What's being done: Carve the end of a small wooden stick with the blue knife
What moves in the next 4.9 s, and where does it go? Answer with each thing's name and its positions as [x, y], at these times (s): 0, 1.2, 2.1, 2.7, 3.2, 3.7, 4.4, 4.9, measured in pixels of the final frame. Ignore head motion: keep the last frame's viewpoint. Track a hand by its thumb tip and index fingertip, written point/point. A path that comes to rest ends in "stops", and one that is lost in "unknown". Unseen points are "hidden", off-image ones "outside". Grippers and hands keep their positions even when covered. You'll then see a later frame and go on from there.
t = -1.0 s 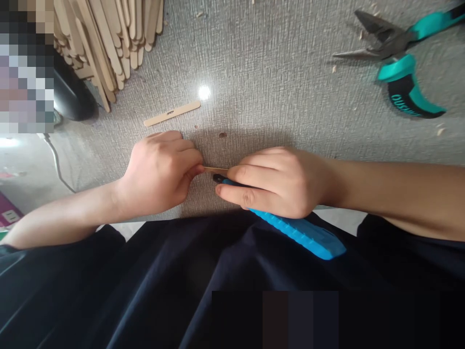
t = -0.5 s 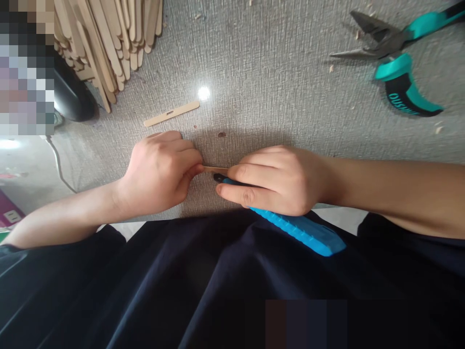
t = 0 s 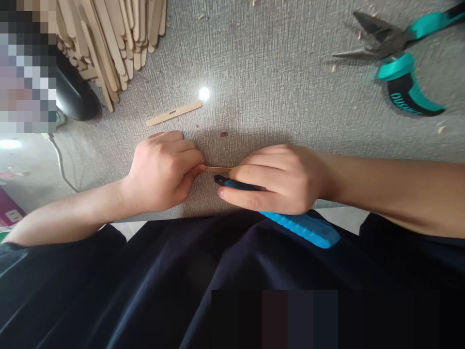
right hand: [237, 192]/[223, 193] [231, 193]/[215, 189] [239, 196]/[226, 194] [233, 188]/[220, 189] [234, 189]/[217, 190] [233, 190]/[216, 190] stops

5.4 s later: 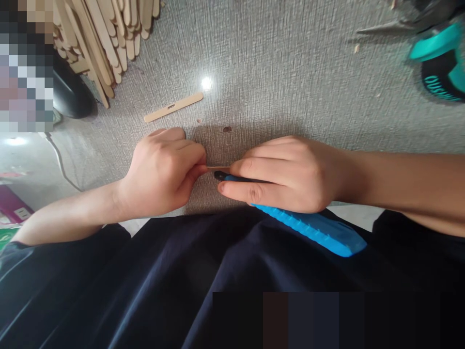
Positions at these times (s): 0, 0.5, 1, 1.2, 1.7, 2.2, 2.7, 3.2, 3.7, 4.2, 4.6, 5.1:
blue utility knife: [291, 216] [293, 217] [290, 216] [299, 227] [280, 217] [280, 214] [285, 216] [290, 217] [291, 217] [296, 219] [282, 218] [278, 216]
right hand: [235, 192]/[221, 187] [240, 193]/[226, 187] [245, 191]/[226, 189] [255, 202]/[229, 202] [235, 189]/[217, 189] [235, 189]/[215, 188] [236, 192]/[214, 186] [240, 193]/[219, 187] [241, 193]/[222, 187] [254, 199]/[230, 199] [237, 192]/[219, 192] [234, 189]/[215, 190]

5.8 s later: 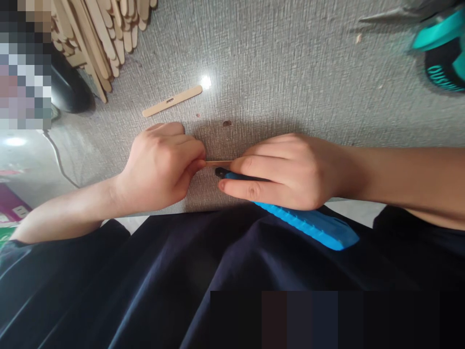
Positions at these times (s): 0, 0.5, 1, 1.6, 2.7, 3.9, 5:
blue utility knife: [288, 212] [290, 208] [349, 177] [289, 165] [267, 152] [291, 193] [265, 212]
small wooden stick: [209, 164] [210, 164] [206, 127] [216, 166] [215, 146] [206, 156] [211, 159]
left hand: [197, 158]/[189, 171] [198, 159]/[190, 170] [195, 136]/[187, 151] [229, 167]/[217, 173] [198, 146]/[202, 145] [197, 154]/[190, 161] [201, 159]/[191, 161]
right hand: [235, 189]/[219, 184] [241, 188]/[221, 187] [262, 168]/[252, 145] [230, 169]/[235, 150] [243, 155]/[234, 153] [232, 173]/[228, 168] [225, 184]/[215, 187]

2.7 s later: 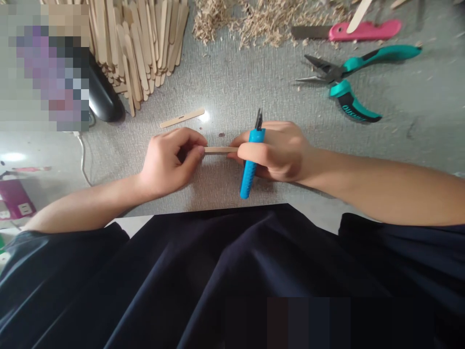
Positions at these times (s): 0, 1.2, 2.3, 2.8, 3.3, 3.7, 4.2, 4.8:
blue utility knife: [252, 155] [272, 185] [254, 205] [254, 203] [255, 201] [257, 204] stops
small wooden stick: [214, 150] [207, 159] [210, 162] [210, 162] [210, 163] [211, 166] stops
left hand: [201, 148]/[204, 149] [200, 156]/[193, 164] [203, 160]/[193, 164] [203, 162]/[192, 165] [205, 164]/[193, 164] [208, 168]/[192, 168] stops
right hand: [235, 157]/[228, 157] [227, 171]/[224, 168] [221, 182]/[213, 185] [221, 181]/[212, 180] [227, 185]/[207, 179] [225, 185]/[213, 186] stops

